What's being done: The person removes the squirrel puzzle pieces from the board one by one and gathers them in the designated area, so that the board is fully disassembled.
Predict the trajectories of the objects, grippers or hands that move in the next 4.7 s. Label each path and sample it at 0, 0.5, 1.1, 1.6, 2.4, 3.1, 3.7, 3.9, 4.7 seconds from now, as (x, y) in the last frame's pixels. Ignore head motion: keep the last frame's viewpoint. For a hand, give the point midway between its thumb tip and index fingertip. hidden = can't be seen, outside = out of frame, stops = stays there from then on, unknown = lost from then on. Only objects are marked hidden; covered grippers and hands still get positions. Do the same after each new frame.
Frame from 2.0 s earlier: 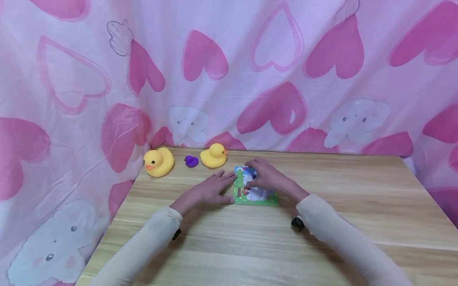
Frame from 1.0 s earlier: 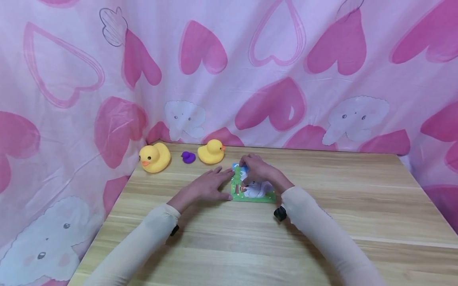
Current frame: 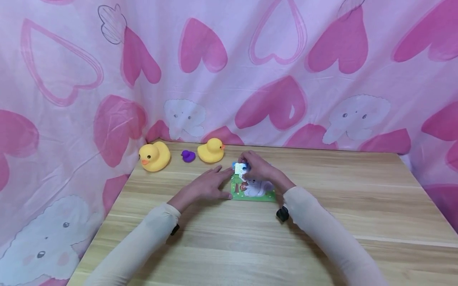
puzzle piece with treetop and rainbow: (240, 168) (240, 169) (279, 166) (287, 172) hidden hidden hidden hidden hidden
right hand: (242, 172) (244, 171) (280, 167) (290, 174) (257, 174) (253, 174) (252, 173) (252, 172) (262, 164)

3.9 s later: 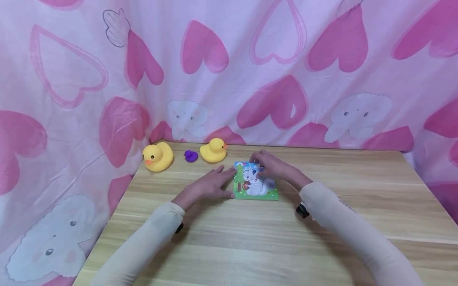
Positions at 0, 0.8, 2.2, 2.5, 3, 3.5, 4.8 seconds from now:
puzzle piece with blue sky: (253, 168) (263, 163) (305, 172) hidden hidden hidden hidden
right hand: (255, 171) (264, 163) (306, 173) (286, 167) (267, 175) (266, 173) (280, 167)

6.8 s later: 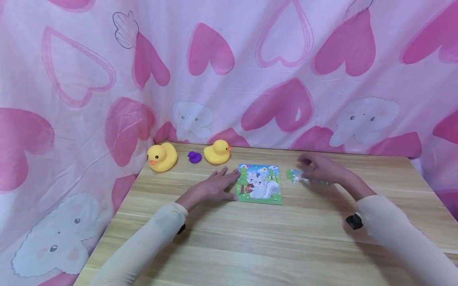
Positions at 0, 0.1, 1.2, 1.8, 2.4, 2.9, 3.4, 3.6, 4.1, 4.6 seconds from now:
puzzle piece with foliage and squirrel cheek: (245, 181) (245, 181) (245, 182) (246, 180) (247, 180) (248, 178) (279, 184) (289, 188) (297, 192) hidden
right hand: (301, 169) (290, 170) (248, 183) (246, 184) (246, 184) (248, 181) (277, 187) (289, 191) (297, 195) (284, 190)

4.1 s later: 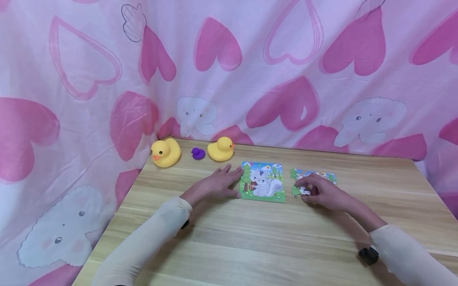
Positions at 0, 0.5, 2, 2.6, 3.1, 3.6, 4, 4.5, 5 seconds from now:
puzzle piece with squirrel face: (263, 180) (263, 180) (263, 179) (268, 177) (309, 183) (318, 193) stops
right hand: (301, 194) (287, 188) (264, 178) (271, 175) (314, 182) (322, 193) (315, 187) (285, 182) (276, 183)

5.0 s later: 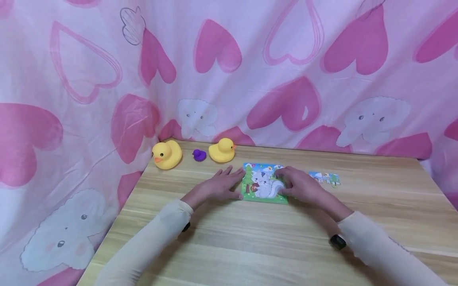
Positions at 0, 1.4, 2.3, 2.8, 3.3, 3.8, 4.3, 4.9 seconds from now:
puzzle piece with white squirrel tail: (278, 184) (277, 183) (290, 180) (328, 188) (337, 196) stops
right hand: (278, 184) (276, 183) (292, 181) (331, 190) (340, 197) (340, 197) (321, 188) (266, 189)

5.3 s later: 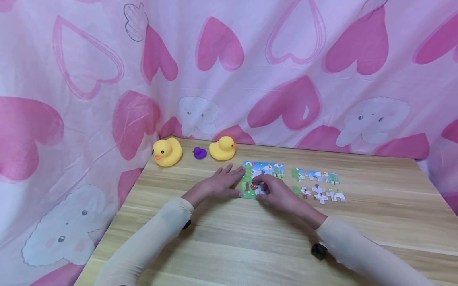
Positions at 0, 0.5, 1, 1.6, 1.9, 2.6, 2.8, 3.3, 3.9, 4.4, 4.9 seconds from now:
puzzle piece with trunk and basket: (248, 191) (249, 190) (250, 189) (250, 189) (250, 187) (295, 205) (302, 210) (305, 213) stops
right hand: (255, 190) (254, 188) (254, 189) (253, 190) (253, 189) (297, 207) (304, 212) (306, 215) (276, 194) (267, 191) (265, 192)

